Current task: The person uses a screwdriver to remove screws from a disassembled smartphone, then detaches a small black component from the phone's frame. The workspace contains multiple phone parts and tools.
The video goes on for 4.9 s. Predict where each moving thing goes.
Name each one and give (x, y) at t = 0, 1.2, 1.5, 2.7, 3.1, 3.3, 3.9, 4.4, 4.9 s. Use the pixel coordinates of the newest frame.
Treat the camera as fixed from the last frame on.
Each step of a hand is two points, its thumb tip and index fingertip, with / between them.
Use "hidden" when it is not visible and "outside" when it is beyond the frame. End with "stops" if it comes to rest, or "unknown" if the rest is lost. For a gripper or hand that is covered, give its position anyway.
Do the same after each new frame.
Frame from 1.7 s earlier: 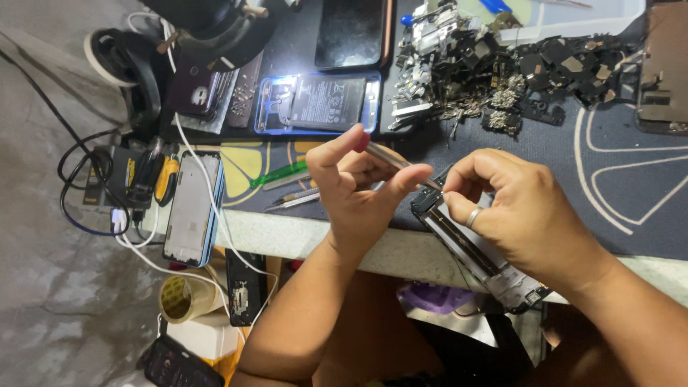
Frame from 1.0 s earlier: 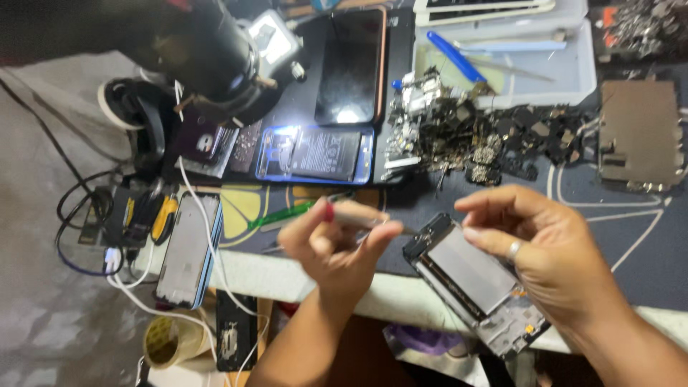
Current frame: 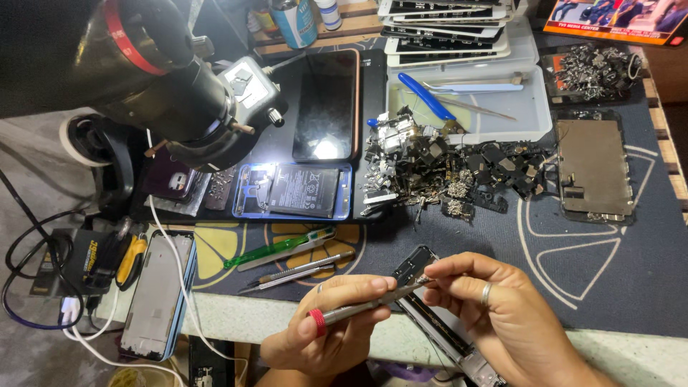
red-capped precision screwdriver: (368, 304) (360, 295) (360, 296) (354, 297) (356, 300) (358, 304) (360, 294) (359, 273) (361, 273)
disassembled smartphone frame: (443, 317) (443, 317) (443, 317) (443, 317) (443, 317) (443, 317) (443, 317) (419, 294) (425, 294)
left hand: (386, 301)/(316, 303) (368, 303)/(300, 283) (369, 305)/(302, 285) (367, 306)/(294, 295) (371, 305)/(299, 300) (374, 306)/(305, 309) (381, 294)/(314, 298) (376, 275)/(349, 263) (380, 280)/(359, 271)
right hand: (450, 283)/(435, 273) (439, 294)/(427, 273) (439, 298)/(428, 273) (441, 282)/(440, 269) (443, 280)/(442, 266) (444, 280)/(443, 266) (450, 273)/(444, 253) (413, 371)/(394, 301) (427, 352)/(395, 297)

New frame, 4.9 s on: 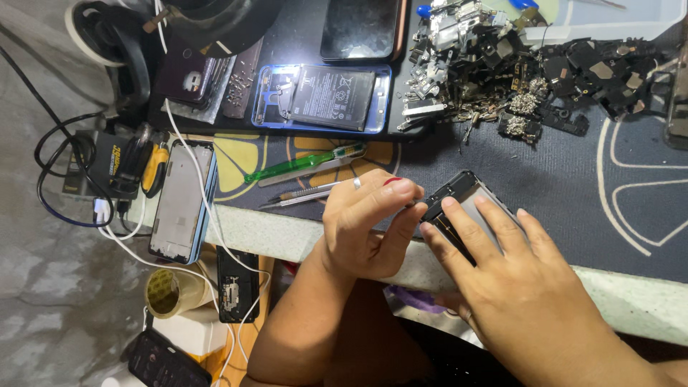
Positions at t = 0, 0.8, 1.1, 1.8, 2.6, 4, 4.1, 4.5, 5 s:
red-capped precision screwdriver: (402, 189) (414, 187) hidden hidden (426, 182) hidden hidden (366, 163) (380, 164)
disassembled smartphone frame: (475, 220) (479, 220) (480, 221) (479, 218) (485, 220) (484, 217) (484, 216) (456, 205) (485, 253)
left hand: (423, 201)/(402, 185) (433, 205)/(425, 188) (428, 202)/(422, 183) (429, 208)/(424, 179) (433, 206)/(421, 181) (430, 204)/(430, 189) (429, 205)/(427, 191) (390, 166)/(318, 134) (401, 170)/(332, 131)
right hand: (464, 282)/(435, 222) (460, 282)/(440, 221) (455, 284)/(435, 218) (443, 292)/(437, 217) (447, 284)/(441, 219) (471, 272)/(440, 215) (468, 266)/(439, 212) (437, 259)/(437, 199) (456, 204)/(455, 190)

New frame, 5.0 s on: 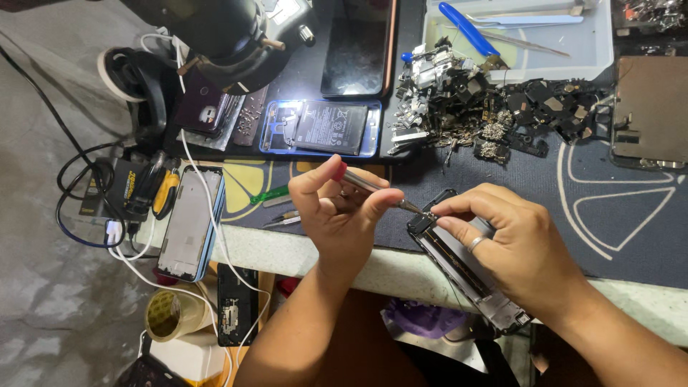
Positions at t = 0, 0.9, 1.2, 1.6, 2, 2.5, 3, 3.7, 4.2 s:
red-capped precision screwdriver: (376, 190) (374, 188) (374, 189) (372, 187) (360, 184) (357, 208) (376, 218) (381, 222) (386, 239)
left hand: (394, 196)/(336, 163) (383, 187)/(337, 148) (386, 189)/(337, 151) (381, 187)/(336, 149) (364, 184)/(313, 152) (376, 216)/(303, 185) (400, 236)/(328, 196) (407, 241)/(334, 201) (414, 256)/(357, 239)
right hand: (442, 225)/(441, 212) (437, 240)/(435, 232) (438, 235)/(442, 234) (443, 234)/(439, 233) (461, 226)/(460, 220) (460, 231)/(465, 210) (461, 232)/(467, 199) (465, 231)/(473, 199) (464, 227)/(479, 200)

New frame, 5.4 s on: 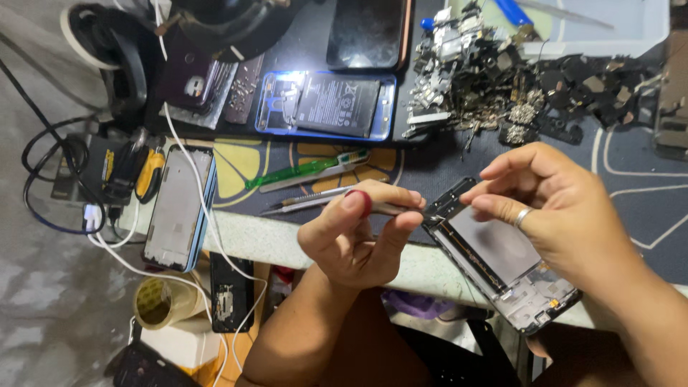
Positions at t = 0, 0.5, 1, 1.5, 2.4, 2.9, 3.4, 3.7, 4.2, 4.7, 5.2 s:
red-capped precision screwdriver: (389, 210) (405, 211) (415, 211) (414, 205) (432, 199) (435, 201) (440, 213) (441, 212) (435, 208) (443, 211) (435, 211)
disassembled smartphone frame: (500, 256) (463, 230) (465, 233) (465, 231) (485, 272) (481, 272) (486, 271) (486, 273) stops
left hand: (415, 219)/(347, 194) (431, 218)/(401, 201) (443, 217)/(413, 198) (446, 220)/(425, 206) (450, 216)/(450, 200) (453, 237)/(443, 211) (440, 228)/(453, 218) (442, 229)/(455, 216) (448, 224)/(457, 207) (448, 238)/(456, 218) (446, 232)/(457, 214)
right hand: (480, 199)/(485, 175) (439, 257)/(450, 200) (437, 257)/(455, 202) (439, 256)/(454, 202) (452, 236)/(457, 195) (457, 233)/(458, 200) (462, 226)/(461, 204) (453, 222)/(459, 203) (453, 223)/(462, 208) (462, 220)/(464, 209) (456, 221)/(462, 206)

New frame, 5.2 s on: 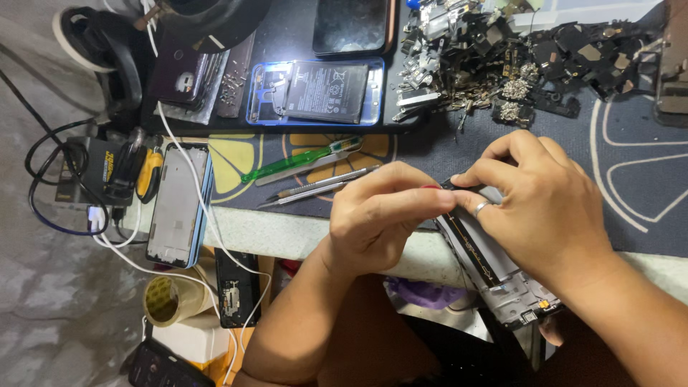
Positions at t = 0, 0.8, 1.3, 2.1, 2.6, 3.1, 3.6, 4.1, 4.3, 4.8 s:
red-capped precision screwdriver: (432, 188) (427, 187) (431, 195) (439, 192) (441, 196) (436, 184) (348, 165) (411, 163) (407, 161) (415, 154)
disassembled smartphone frame: (492, 255) (501, 246) (502, 244) (505, 247) (504, 245) (504, 245) (486, 239) (471, 236) (464, 229) (483, 216)
left hand: (445, 209)/(453, 189) (445, 210)/(441, 190) (447, 209)/(446, 197) (445, 211)/(453, 197) (441, 211)/(451, 197) (444, 204)/(451, 188) (357, 183)/(283, 133) (422, 171)/(415, 154) (417, 166)/(412, 152) (403, 176)/(405, 163)
right hand: (460, 201)/(466, 185) (509, 189)/(506, 167) (495, 191)/(503, 176) (489, 195)/(504, 177) (492, 197)/(506, 179) (490, 194)/(509, 178) (479, 184)/(485, 175) (495, 280)/(500, 231) (481, 284)/(482, 234) (583, 207)/(585, 174)

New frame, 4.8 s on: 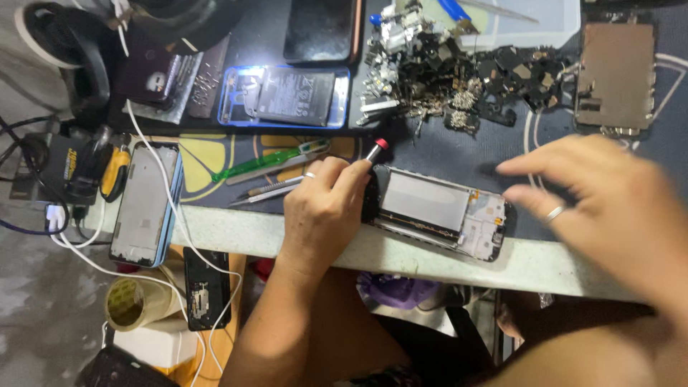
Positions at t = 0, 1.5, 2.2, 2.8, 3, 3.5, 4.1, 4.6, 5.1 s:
red-capped precision screwdriver: (373, 155) (341, 182) stops
disassembled smartphone frame: (435, 212) (406, 210) (405, 208) (403, 211) (400, 214) stops
black motherboard cover plate: (252, 95) (249, 88) (243, 93) (206, 73) (240, 123) (429, 206) (485, 158) (486, 155) (502, 131)
black phone battery: (297, 96) (297, 96) (297, 96) (297, 96) (297, 96) (297, 96) (301, 89) (235, 85) (262, 182)
left hand: (364, 177)/(365, 164) (254, 107)/(251, 68) (224, 81)/(222, 78) (176, 75)/(161, 55) (207, 119)/(198, 96) (359, 172)/(355, 163) (285, 83)/(245, 46) (196, 83)/(182, 59) (225, 157)/(230, 138)
right hand: (514, 200)/(515, 172) (468, 211)/(468, 171) (467, 205)/(464, 172) (462, 209)/(460, 173) (461, 210)/(456, 175) (445, 216)/(440, 207) (493, 160)/(492, 159) (499, 159)/(495, 156) (521, 144)/(514, 130)

